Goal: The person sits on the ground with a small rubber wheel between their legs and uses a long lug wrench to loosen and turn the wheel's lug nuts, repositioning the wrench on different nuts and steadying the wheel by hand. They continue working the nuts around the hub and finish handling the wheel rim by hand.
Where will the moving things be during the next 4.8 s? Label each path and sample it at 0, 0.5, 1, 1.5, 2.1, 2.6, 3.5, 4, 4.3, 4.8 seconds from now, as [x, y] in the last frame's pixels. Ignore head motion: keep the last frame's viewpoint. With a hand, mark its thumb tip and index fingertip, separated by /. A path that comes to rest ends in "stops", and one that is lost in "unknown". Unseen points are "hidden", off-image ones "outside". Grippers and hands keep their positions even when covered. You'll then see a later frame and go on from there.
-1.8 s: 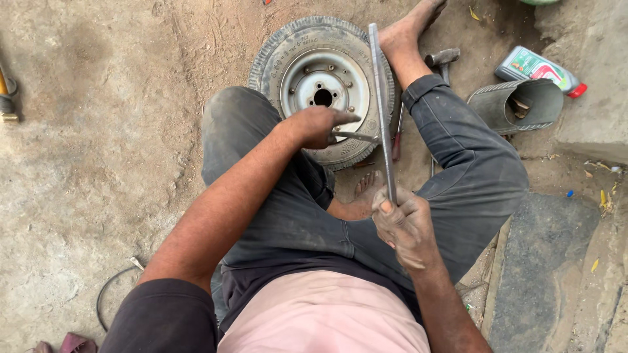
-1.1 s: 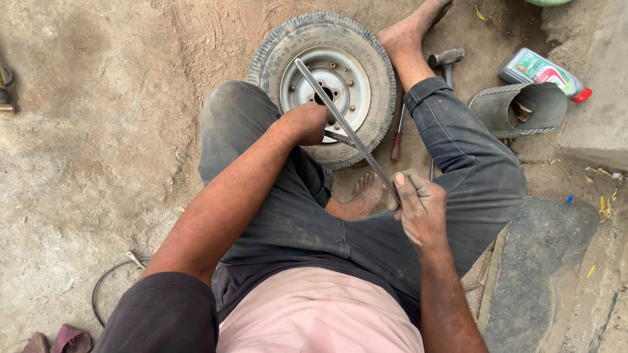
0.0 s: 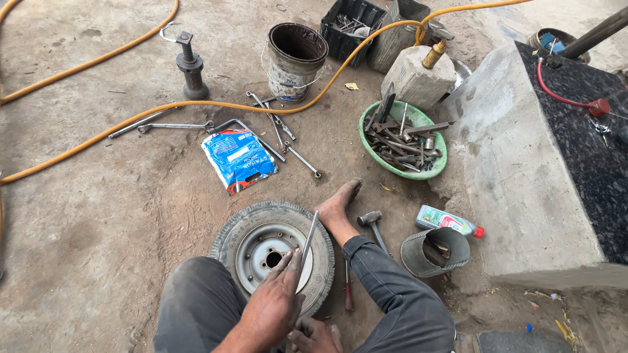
steel T-handle lug wrench: [296, 284] [297, 274] [294, 265] [286, 281] [281, 280] [281, 269] [282, 266] [278, 272] [284, 270] [273, 275]
left hand: [298, 297]/[300, 257] [302, 285]/[292, 256] [295, 283]/[298, 264] [287, 273]/[292, 267] [290, 275]/[294, 260] [303, 271]/[292, 262] [303, 279]/[305, 275] [295, 281]/[281, 235] [300, 289]/[293, 279] [288, 291]/[297, 275]

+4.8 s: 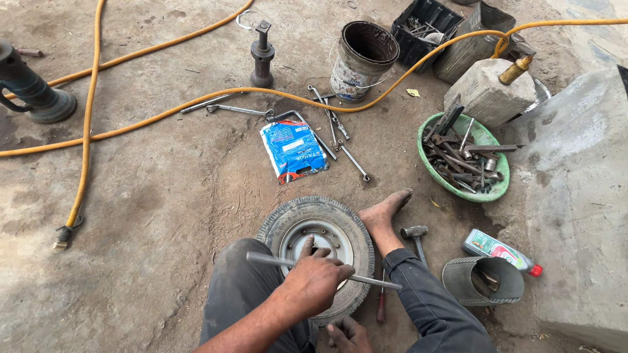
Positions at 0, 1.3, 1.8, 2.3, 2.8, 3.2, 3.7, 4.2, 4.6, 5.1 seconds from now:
steel T-handle lug wrench: [324, 272] [336, 273] [327, 278] [331, 276] [329, 278] [318, 282] [326, 278] [323, 269] [320, 248] [333, 254]
left hand: [337, 290]/[347, 276] [356, 293]/[373, 268] [355, 300]/[352, 281] [333, 295]/[349, 281] [347, 289]/[360, 249] [347, 287]/[333, 279] [334, 268]/[343, 252] [342, 234]/[348, 222] [350, 220]/[345, 215] [384, 242]/[386, 230]
right hand: [332, 323]/[332, 326] [363, 296]/[365, 297] [357, 312]/[357, 316] [352, 315]/[354, 318] [349, 317]/[352, 319] [348, 318]/[353, 319] [390, 256]/[370, 265] [323, 306]/[322, 312] [307, 331]/[324, 283] [278, 301]/[290, 276]

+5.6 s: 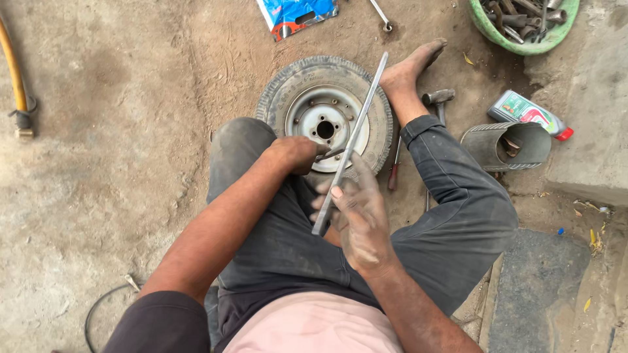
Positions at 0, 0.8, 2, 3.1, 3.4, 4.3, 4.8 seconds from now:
steel T-handle lug wrench: [349, 149] [352, 146] [348, 133] [405, 76] [406, 72] [392, 40] [371, 50]
left hand: [308, 162]/[331, 150] [310, 95]/[320, 93] [313, 49]/[325, 64] [305, 76]/[302, 80] [310, 71]/[305, 74] [420, 39]/[416, 25] [404, 57]/[409, 32]
right hand: [341, 191]/[356, 157] [366, 191]/[366, 173] [344, 191]/[368, 148] [397, 87]/[399, 77] [402, 83]/[404, 71] [371, 151]/[369, 153] [358, 159]/[362, 157]

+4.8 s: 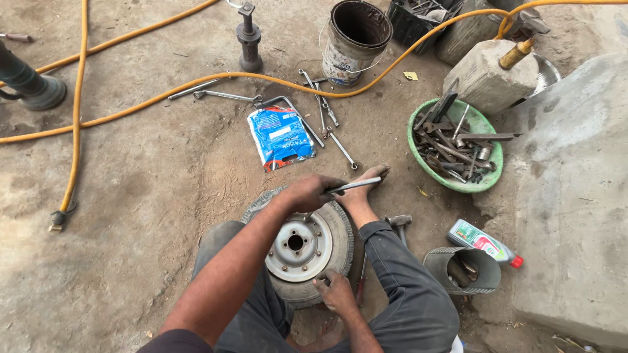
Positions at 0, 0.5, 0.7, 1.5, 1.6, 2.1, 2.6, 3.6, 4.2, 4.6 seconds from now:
steel T-handle lug wrench: [314, 196] [306, 196] [314, 189] [315, 197] [324, 185] [327, 208] [323, 206] [328, 201] [327, 205] [318, 201]
left hand: [337, 203]/[343, 186] [329, 183]/[324, 159] [337, 191]/[332, 182] [341, 196]/[331, 183] [331, 183]/[316, 160] [350, 202]/[339, 191] [340, 209]/[351, 182] [356, 207]/[343, 189] [336, 186]/[321, 150] [354, 213]/[339, 202]

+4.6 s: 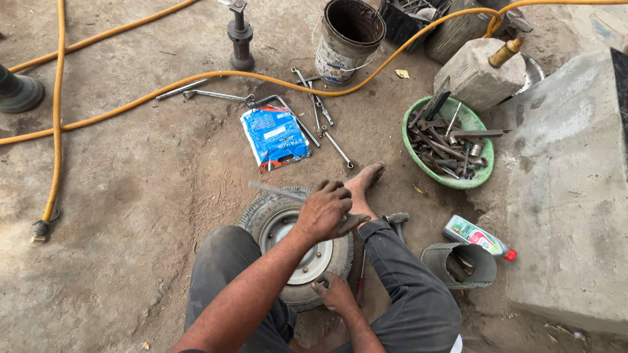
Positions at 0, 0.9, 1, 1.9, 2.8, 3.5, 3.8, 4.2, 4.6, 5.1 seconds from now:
steel T-handle lug wrench: [322, 203] [335, 215] [327, 216] [319, 191] [318, 205] [317, 192] [320, 194] [327, 196] [338, 200] [342, 196]
left hand: [359, 214]/[343, 203] [348, 198]/[335, 168] [345, 213]/[351, 195] [334, 195]/[333, 191] [343, 203]/[338, 200] [329, 196]/[332, 183] [327, 184]/[324, 167] [335, 189]/[333, 188] [348, 192]/[359, 171] [365, 194]/[364, 189]
right hand: [312, 286]/[318, 284] [312, 288]/[318, 286] [311, 286]/[317, 284] [311, 286]/[317, 284] [311, 287]/[317, 286] [311, 286]/[317, 284] [310, 288]/[317, 284] [396, 181]/[388, 185] [356, 234]/[359, 249] [343, 234]/[343, 248]

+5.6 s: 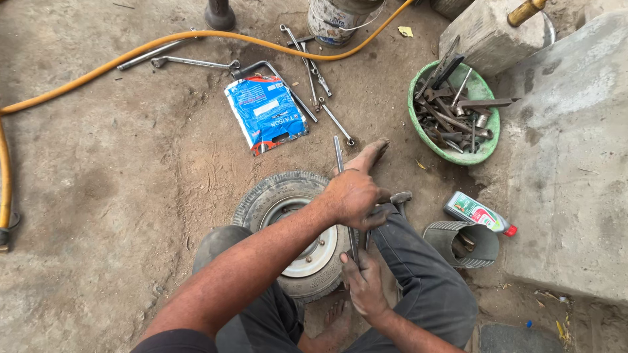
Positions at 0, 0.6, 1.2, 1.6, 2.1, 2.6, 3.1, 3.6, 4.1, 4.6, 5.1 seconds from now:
steel T-handle lug wrench: [346, 204] [343, 224] [332, 216] [335, 203] [341, 194] [343, 193] [332, 209] [361, 231] [360, 222] [365, 213] [369, 215]
left hand: [384, 214]/[382, 198] [369, 196]/[375, 172] [291, 242]/[302, 215] [276, 159]/[291, 160] [307, 127]/[312, 124] [316, 123]/[322, 123] [285, 179]/[289, 173] [277, 209]/[270, 204] [285, 208]/[280, 205] [334, 150]/[340, 147] [345, 146]/[351, 147]
right hand: [342, 257]/[341, 265] [325, 253]/[325, 253] [356, 246]/[360, 234] [354, 234]/[365, 233] [360, 235]/[370, 245] [357, 234]/[368, 246] [333, 222]/[344, 221] [362, 238]/[372, 238] [357, 234]/[362, 225] [370, 245]/[367, 223] [375, 240]/[376, 217]

